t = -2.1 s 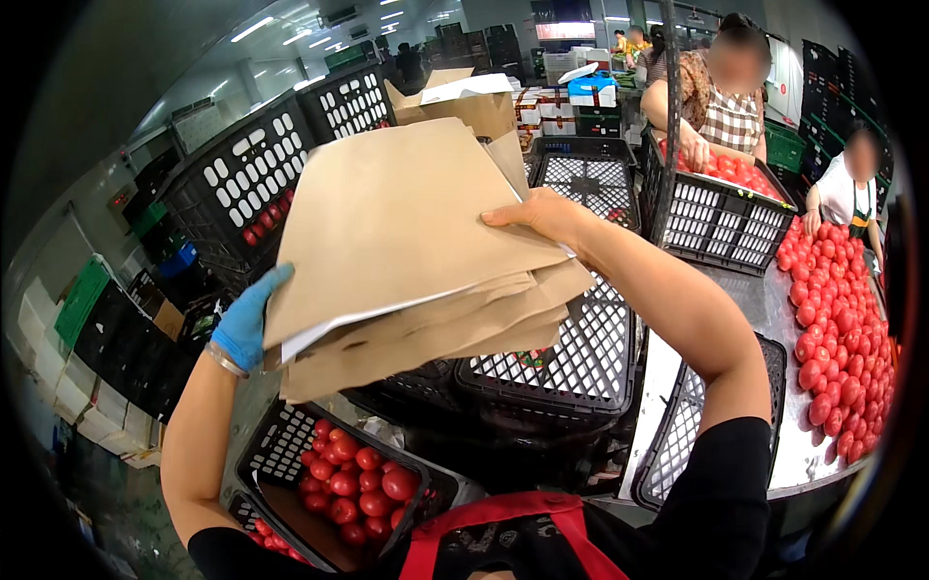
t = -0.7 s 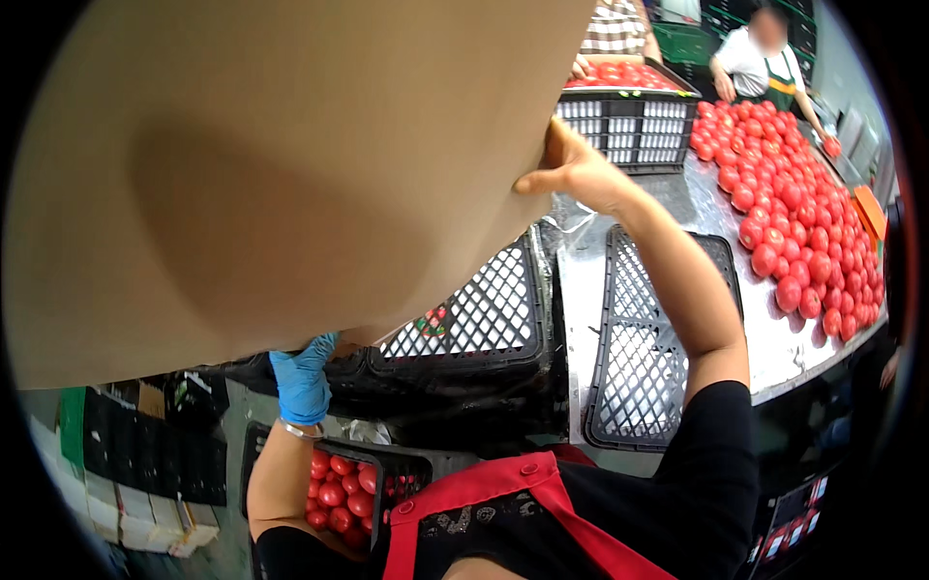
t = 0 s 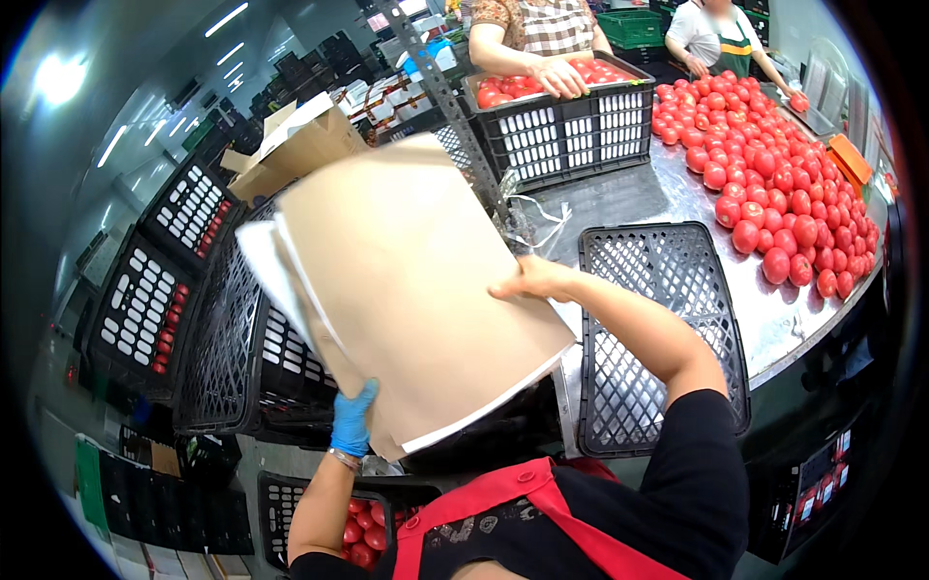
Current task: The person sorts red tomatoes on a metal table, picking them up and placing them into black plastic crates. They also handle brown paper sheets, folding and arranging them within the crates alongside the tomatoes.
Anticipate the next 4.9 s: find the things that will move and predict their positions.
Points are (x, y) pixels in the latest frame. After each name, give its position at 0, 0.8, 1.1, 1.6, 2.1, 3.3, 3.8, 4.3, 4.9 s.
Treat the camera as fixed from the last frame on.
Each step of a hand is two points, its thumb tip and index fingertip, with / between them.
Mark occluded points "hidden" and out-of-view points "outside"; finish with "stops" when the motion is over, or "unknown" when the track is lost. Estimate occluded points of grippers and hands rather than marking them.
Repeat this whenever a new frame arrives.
stack of brown paper sheets: (414, 290) (467, 321) (458, 301) (379, 152) (344, 85) (406, 170) stops
black plastic lattice crate lid: (660, 336) (660, 336) (660, 336) (660, 336) (660, 336) (668, 327) (662, 330) (691, 325) (411, 226)
left hand: (376, 385)/(376, 369) (431, 396)/(429, 383) (424, 386)/(423, 371) (397, 366)/(378, 347) (411, 383)/(401, 370) (395, 376)/(395, 371) (396, 372)/(394, 368) (392, 401)/(390, 393) (434, 463)/(434, 455)
right hand: (491, 297)/(497, 281) (549, 365)/(544, 355) (535, 346)/(534, 335) (413, 198)/(419, 179) (380, 114)/(390, 102) (744, 370)/(762, 370) (735, 391)/(747, 395) (767, 442)/(770, 432) (625, 413)/(619, 395)

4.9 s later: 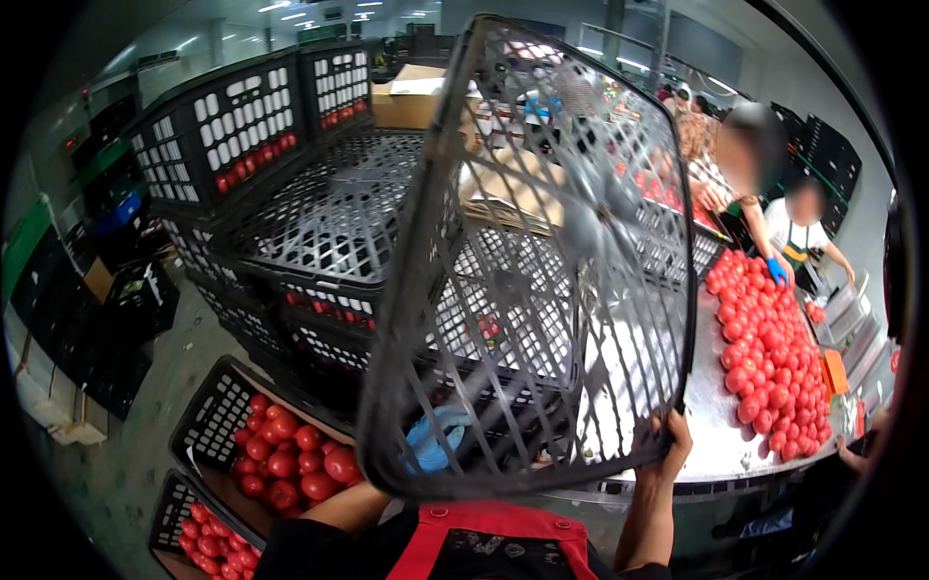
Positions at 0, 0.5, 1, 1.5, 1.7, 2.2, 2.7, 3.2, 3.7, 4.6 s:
black plastic lattice crate lid: (581, 232) (342, 183) (342, 183) (342, 183) (342, 183) hidden hidden hidden hidden hidden
left hand: (464, 430)/(471, 422) (420, 445)/(427, 436) (469, 490)/(472, 478) (507, 502)/(502, 493) (469, 548)/(463, 545) outside outside (631, 572)/(631, 570) outside outside
right hand: (674, 414)/(669, 405) (450, 341)/(439, 344) (501, 450)/(496, 453) (514, 467)/(507, 461) (513, 493)/(500, 488) (493, 491)/(481, 486) outside/(494, 578) outside unknown

